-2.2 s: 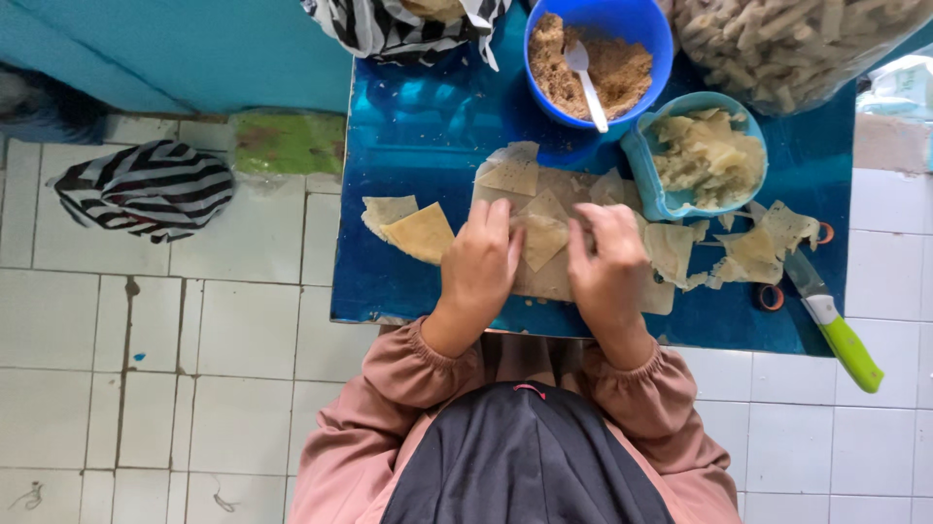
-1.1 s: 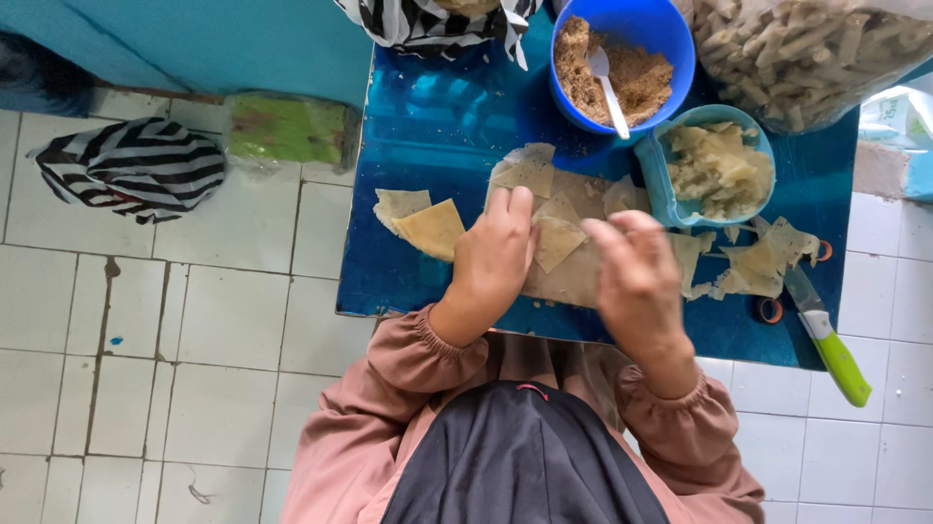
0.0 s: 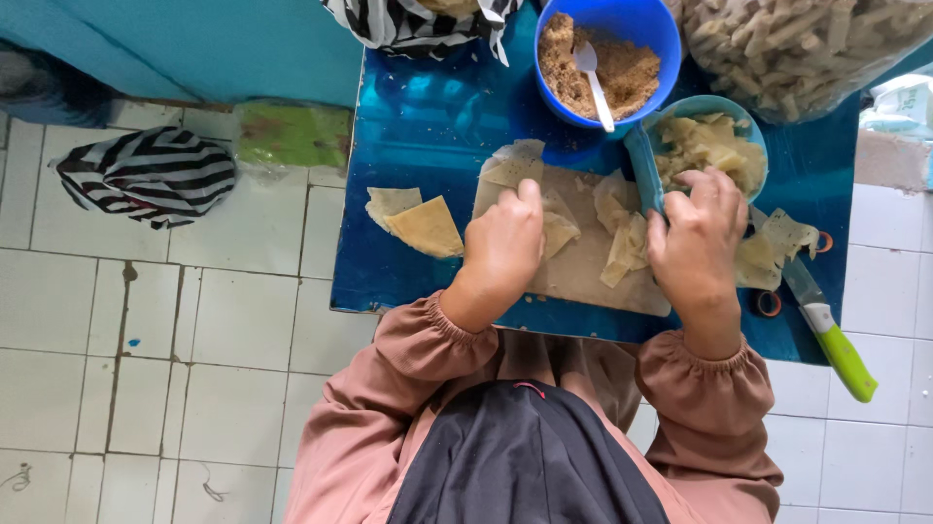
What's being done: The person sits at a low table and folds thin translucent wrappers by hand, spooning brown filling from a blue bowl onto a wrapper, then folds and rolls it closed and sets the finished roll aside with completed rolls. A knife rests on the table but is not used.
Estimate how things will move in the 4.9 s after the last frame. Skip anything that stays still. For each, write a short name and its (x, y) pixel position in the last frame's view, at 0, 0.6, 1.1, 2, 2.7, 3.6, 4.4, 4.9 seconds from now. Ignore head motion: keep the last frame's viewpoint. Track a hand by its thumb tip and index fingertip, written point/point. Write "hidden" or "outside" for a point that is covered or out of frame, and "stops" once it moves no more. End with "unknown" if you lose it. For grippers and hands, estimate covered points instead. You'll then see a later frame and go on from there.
right hand: (649, 215)/(663, 210) (634, 221)/(646, 209) (591, 228)/(566, 199) (572, 218)/(571, 208) (591, 183)/(591, 175) (647, 226)/(662, 206) (653, 217)/(667, 188) (619, 144)/(650, 113)

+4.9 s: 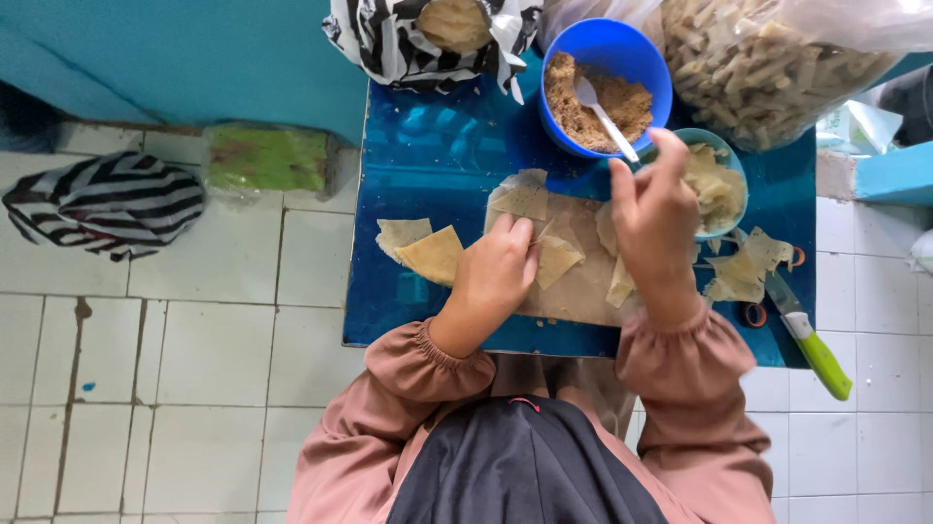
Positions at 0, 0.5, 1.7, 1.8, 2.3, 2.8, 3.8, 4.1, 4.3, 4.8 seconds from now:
white plastic spoon: (604, 116) (629, 101) (581, 272) (578, 276) (627, 126) (609, 116) stops
left hand: (537, 247)/(528, 241) (535, 248)/(527, 243) (536, 246)/(527, 243) (536, 245)/(527, 243) (546, 248)/(539, 247) (550, 261)/(559, 253) (533, 265)/(543, 256) (528, 268)/(547, 251) (534, 260)/(544, 254) (559, 259)/(542, 248)
right hand: (621, 172)/(649, 145) (651, 84)/(636, 87) (622, 308)/(610, 290) (609, 315)/(601, 300) (652, 149)/(654, 139) (573, 256)/(587, 254) (577, 268)/(568, 251) (591, 251)/(591, 244) (582, 247)/(593, 245) (573, 249)/(585, 246)

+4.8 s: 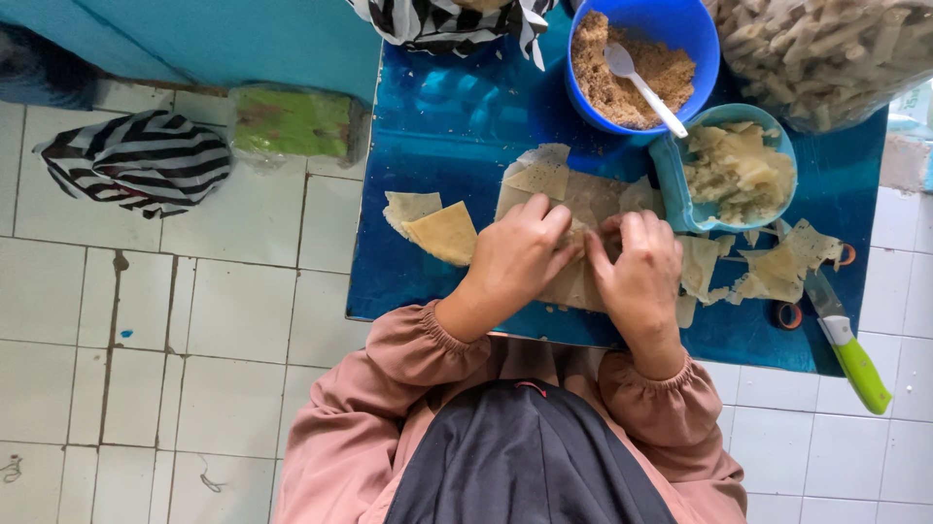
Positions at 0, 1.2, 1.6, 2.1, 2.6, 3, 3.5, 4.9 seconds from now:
thin pale wrapper: (577, 233) (569, 231) (571, 229) (571, 225) (575, 226) (573, 224) (578, 218) (576, 189)
left hand: (575, 243)/(557, 231) (537, 275)/(559, 233) (548, 256)/(559, 234) (555, 230)/(552, 228) (546, 245)/(554, 232) (563, 216)/(561, 211) (554, 224)/(559, 215) (545, 187)/(553, 177)
right hand: (592, 234)/(606, 231) (578, 272)/(577, 236) (581, 240)/(587, 238) (575, 239)/(583, 233) (581, 251)/(580, 239) (586, 230)/(589, 225) (580, 231)/(582, 215) (592, 207)/(592, 177)

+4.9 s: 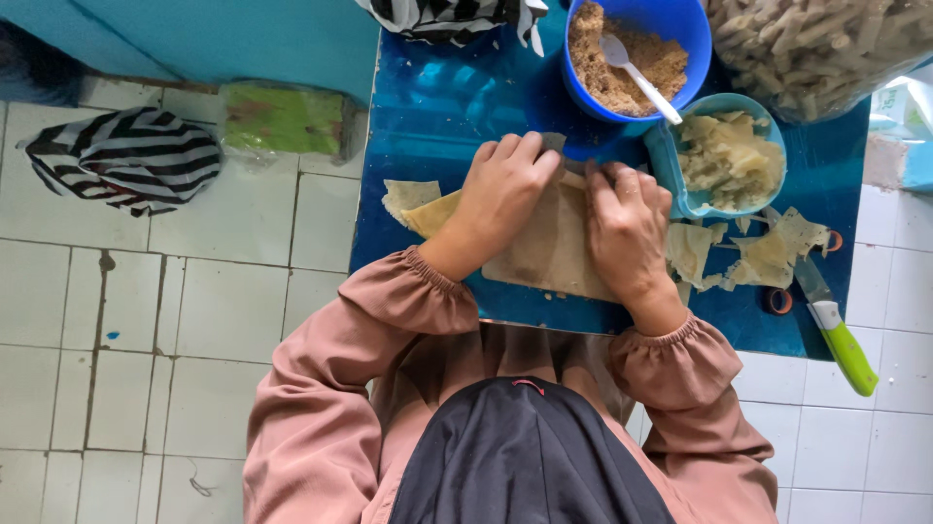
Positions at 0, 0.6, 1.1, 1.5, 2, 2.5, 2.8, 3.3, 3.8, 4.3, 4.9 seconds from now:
thin pale wrapper: (573, 178) (627, 150) hidden hidden hidden hidden hidden hidden hidden hidden hidden
yellowish triangular wrapper stack: (432, 215) (432, 215) (432, 215) (450, 228) (463, 204) (503, 200) (491, 201) (443, 175) (464, 183) stops
thin yellowish wrapper: hidden hidden hidden hidden hidden hidden (551, 213) (587, 199) (572, 239) (580, 236) (580, 236)
translucent wrapper piece: (548, 144) (553, 152) (555, 193) (555, 193) (555, 193) (555, 193) (555, 193) (555, 193) (556, 194) (576, 179) (574, 265)
left hand: (542, 176)/(550, 165) (538, 154)/(535, 148) (505, 151)/(510, 137) (430, 200)/(422, 183) (459, 209)/(458, 195) (473, 207)/(479, 206) (458, 199)/(453, 202) (417, 182)/(416, 179) (524, 194)/(529, 165) (563, 179)/(564, 168) (558, 254)/(563, 239)
right hand: (588, 195)/(588, 165) (646, 156)/(650, 150) unknown

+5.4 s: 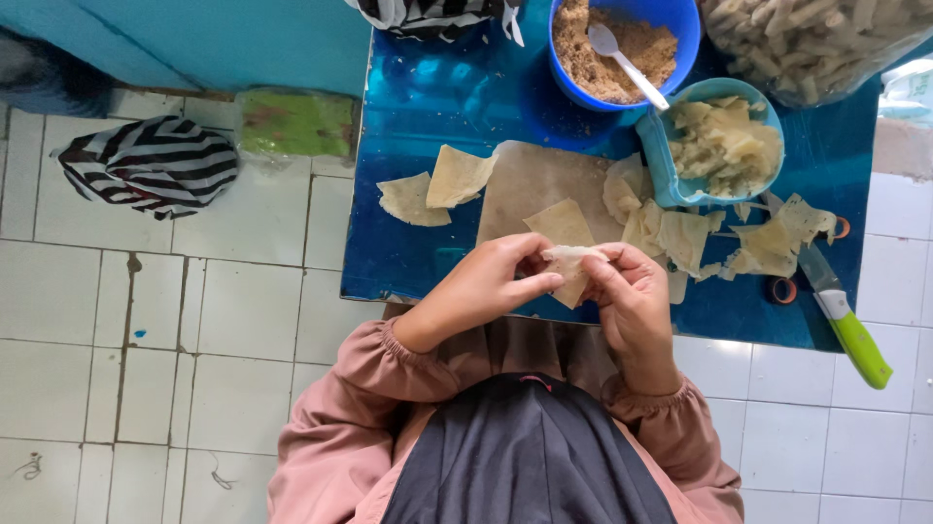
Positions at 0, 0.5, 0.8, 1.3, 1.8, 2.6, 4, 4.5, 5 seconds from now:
translucent wrapper piece: (569, 271) (563, 277) (569, 268) (580, 240) (565, 252) (569, 236) (561, 238) stops
left hand: (561, 283)/(549, 267) (540, 269)/(537, 260) (498, 230)/(505, 217) (469, 234)/(489, 205) (549, 250)/(543, 239) (542, 233)/(547, 226) (550, 232)/(530, 220) (549, 229)/(533, 213) (552, 230)/(535, 214)
right hand: (595, 261)/(589, 255) (571, 281)/(567, 273) (579, 279)/(574, 269) (599, 244)/(586, 241) (584, 256)/(576, 250) (669, 209)/(677, 194) (607, 237)/(573, 199) (605, 236)/(576, 203) (575, 214)/(576, 206)

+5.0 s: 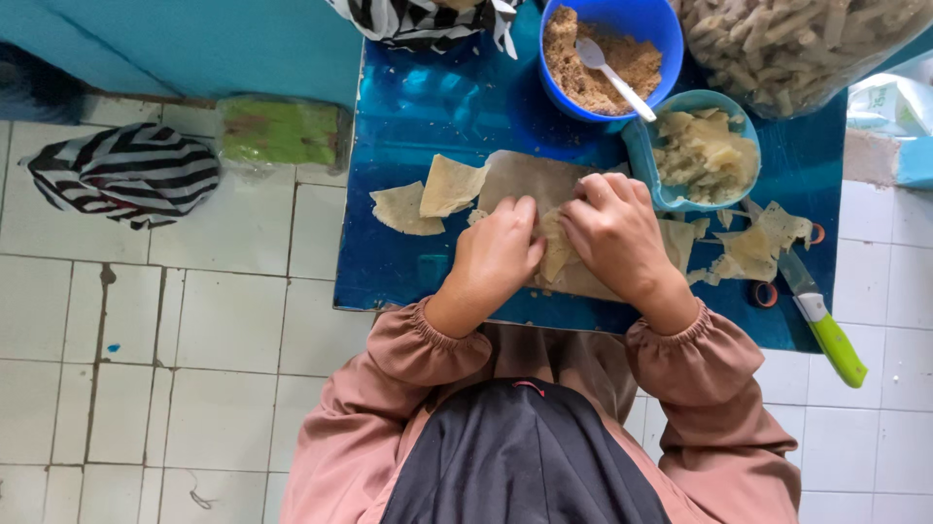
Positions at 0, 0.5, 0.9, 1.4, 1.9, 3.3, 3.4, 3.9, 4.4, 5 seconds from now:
left hand: (543, 238)/(527, 222) (543, 238)/(527, 222) (544, 236)/(528, 222) (544, 237)/(529, 222) (541, 239)/(525, 225) (541, 238)/(525, 224) (541, 241)/(523, 229) (542, 242)/(522, 231) (536, 248)/(516, 240) (541, 243)/(525, 235)
right hand: (566, 222)/(567, 214) (567, 214)/(576, 212) (565, 222)/(567, 217) (576, 206)/(580, 202) (663, 225)/(670, 202) (648, 234)/(660, 207) (622, 243)/(612, 212) (599, 245)/(575, 205) (593, 252)/(571, 220) (670, 202)/(694, 176)

